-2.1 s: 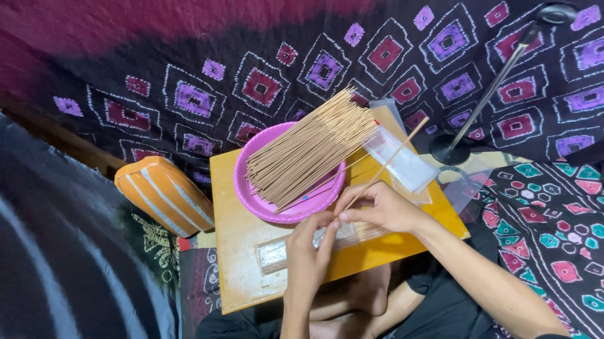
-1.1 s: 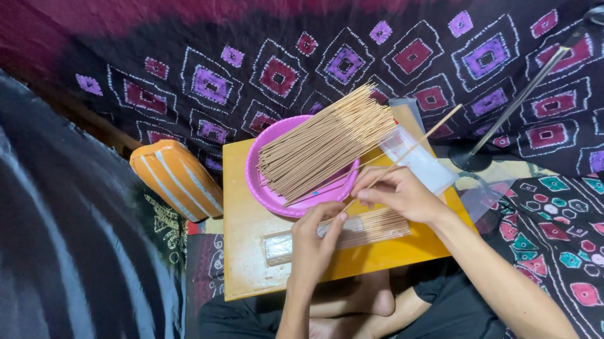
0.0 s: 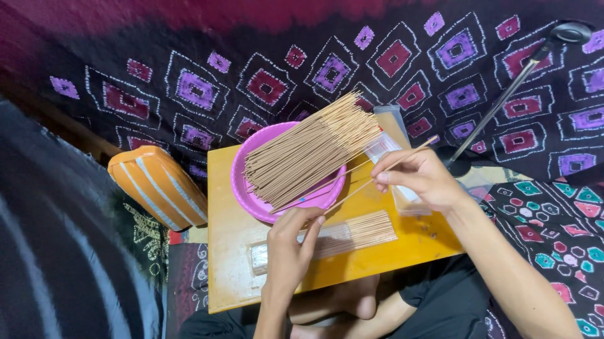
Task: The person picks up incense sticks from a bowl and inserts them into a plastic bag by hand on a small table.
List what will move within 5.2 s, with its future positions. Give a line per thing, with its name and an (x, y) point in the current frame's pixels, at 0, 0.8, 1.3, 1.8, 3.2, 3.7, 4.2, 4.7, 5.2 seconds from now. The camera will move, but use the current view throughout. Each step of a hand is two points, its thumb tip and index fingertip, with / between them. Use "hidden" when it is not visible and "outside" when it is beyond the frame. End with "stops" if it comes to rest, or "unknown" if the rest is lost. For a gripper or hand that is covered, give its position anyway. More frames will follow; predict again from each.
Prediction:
single tan incense stick: (377, 176) (356, 164) (379, 147) (372, 135) (349, 151) (346, 152) (364, 150) (372, 145) (361, 147)
left hand: (321, 222)/(322, 214) (309, 205)/(312, 201) (325, 190)/(327, 188) (316, 173)/(319, 168) (301, 175)/(304, 172) (297, 173)/(300, 170) (308, 178)/(310, 174) (316, 181)/(318, 178) (313, 178)/(316, 175)
right hand: (381, 181)/(375, 177) (379, 166)/(371, 150) (334, 185)/(331, 180) (323, 171)/(320, 163) (363, 143)/(362, 137) (400, 122)/(388, 123) (345, 157)/(341, 154) (332, 171)/(330, 165) (350, 154)/(349, 147)

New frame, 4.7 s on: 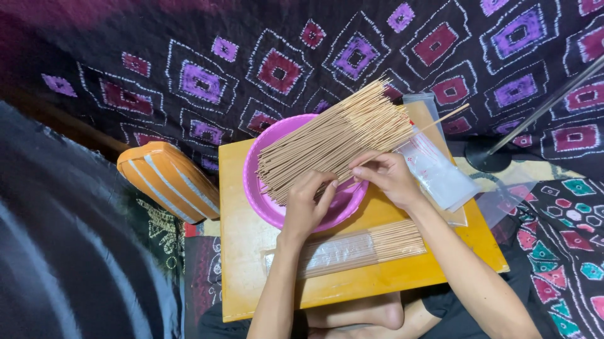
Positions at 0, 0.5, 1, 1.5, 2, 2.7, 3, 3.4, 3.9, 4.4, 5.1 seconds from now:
single tan incense stick: (401, 144) (388, 146) (377, 154) (397, 153) (391, 143) (390, 148) (388, 155) (390, 148) (401, 154) (394, 147) (390, 149)
right hand: (354, 171)/(351, 164) (375, 152)/(373, 144) (431, 126)/(429, 124) (359, 165)/(356, 159) (352, 171)/(349, 164) (397, 139)/(397, 136) (440, 122)/(437, 122) (418, 129)/(402, 131) (366, 164)/(362, 161) (346, 177)/(344, 169) (359, 166)/(356, 160)

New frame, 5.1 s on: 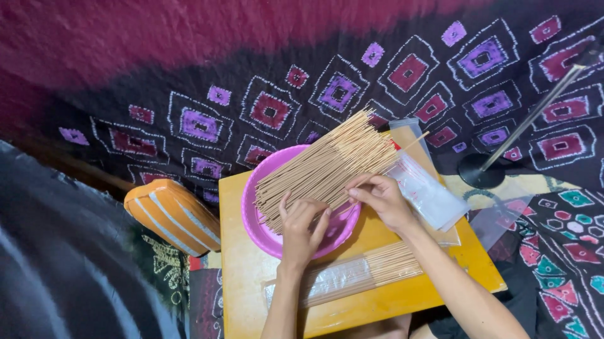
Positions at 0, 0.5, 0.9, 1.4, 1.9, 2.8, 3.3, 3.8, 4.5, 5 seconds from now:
single tan incense stick: (377, 174) (384, 175) (382, 170) (378, 167) (385, 175) (377, 179) (349, 147) (373, 160) (371, 164) (374, 174)
left hand: (329, 209)/(330, 209) (328, 209)/(333, 209) (330, 209)/(332, 208) (331, 214)/(330, 214) (334, 215)/(332, 215) (319, 207)/(321, 209) (313, 208)/(315, 206) (332, 215)/(332, 212) (337, 221)/(336, 217) (340, 223)/(338, 221)
right hand: (351, 192)/(347, 186) (417, 152)/(411, 153) (381, 167)/(377, 170) (347, 194)/(343, 191) (357, 188)/(353, 185) (401, 161)/(399, 159) (410, 158)/(400, 157) (345, 204)/(343, 200) (346, 202)/(344, 196) (363, 185)/(361, 184)

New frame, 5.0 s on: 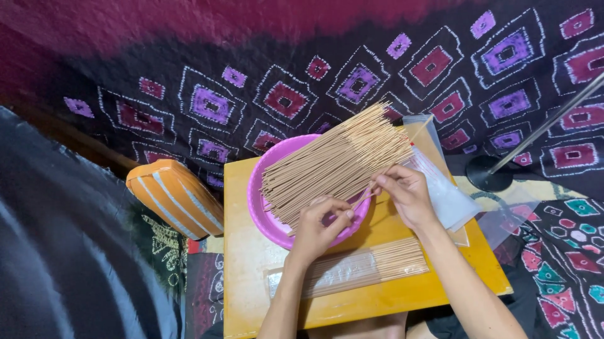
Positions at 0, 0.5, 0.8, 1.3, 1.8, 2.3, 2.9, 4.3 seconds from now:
single tan incense stick: (390, 167) (387, 171) (393, 172) (399, 161) (380, 164) (368, 181) (368, 215) (337, 168)
left hand: (351, 214)/(350, 211) (336, 206)/(338, 204) (338, 204)/(339, 202) (340, 207)/(340, 205) (351, 217)/(349, 215) (355, 222)/(353, 220) (363, 239)/(360, 236) (345, 214)/(342, 208)
right hand: (377, 177)/(375, 176) (462, 142)/(446, 145) (423, 155)/(414, 146) (370, 183)/(366, 178) (359, 193)/(356, 191) (359, 195)/(356, 196) (396, 166)/(390, 173) (343, 221)/(345, 222)

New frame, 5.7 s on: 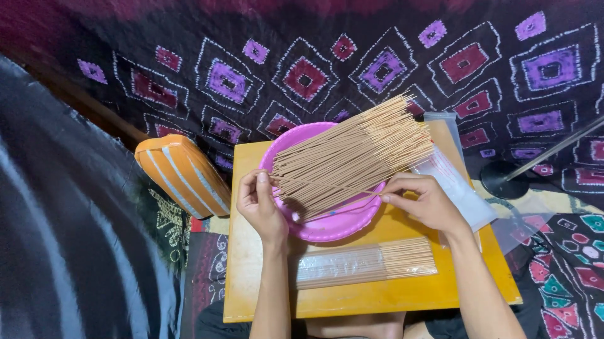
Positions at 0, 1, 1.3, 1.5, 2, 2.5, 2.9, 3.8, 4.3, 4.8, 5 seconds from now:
single tan incense stick: (327, 185) (304, 174) (306, 176) (315, 182) (323, 179) (326, 176) (315, 182) (306, 188) (306, 194) (314, 182) (315, 182)
left hand: (263, 171)/(267, 173) (358, 197)/(355, 194) (357, 199)/(354, 195) (343, 190)/(341, 185) (295, 172)/(293, 171) (253, 170)/(262, 171) (360, 196)/(351, 179) (363, 196)/(362, 191) (367, 199)/(364, 193) (318, 179)/(315, 176) (286, 174)/(283, 173)
right hand: (384, 200)/(378, 199) (365, 203)/(359, 201) (365, 203)/(359, 199) (370, 203)/(364, 197) (380, 187)/(372, 184) (390, 177)/(384, 173) (370, 192)/(366, 187) (369, 196)/(361, 194) (370, 196)/(361, 193) (373, 192)/(367, 191) (375, 189)/(369, 187)

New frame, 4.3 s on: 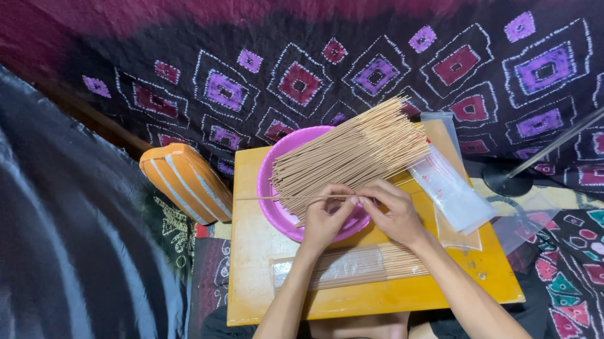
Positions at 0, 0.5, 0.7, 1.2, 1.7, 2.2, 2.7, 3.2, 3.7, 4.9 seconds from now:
single tan incense stick: (298, 197) (306, 184) (307, 185) (311, 184) (301, 166) (298, 189) (307, 190) (300, 188) (266, 185) (300, 187)
left hand: (359, 200)/(356, 194) (310, 182)/(307, 179) (278, 178)/(276, 177) (259, 178)/(269, 186) (349, 197)/(337, 200) (339, 193)/(338, 188) (224, 186)/(236, 187) (350, 199)/(352, 193) (285, 179)/(291, 184) (317, 188)/(316, 183)
right hand: (361, 197)/(351, 195) (364, 193)/(358, 192) (366, 190)/(359, 189) (368, 183)/(363, 183) (355, 197)/(349, 198) (357, 195)/(351, 195) (366, 188)/(361, 189) (359, 197)/(352, 197) (384, 176)/(382, 194) (362, 200)/(354, 199)

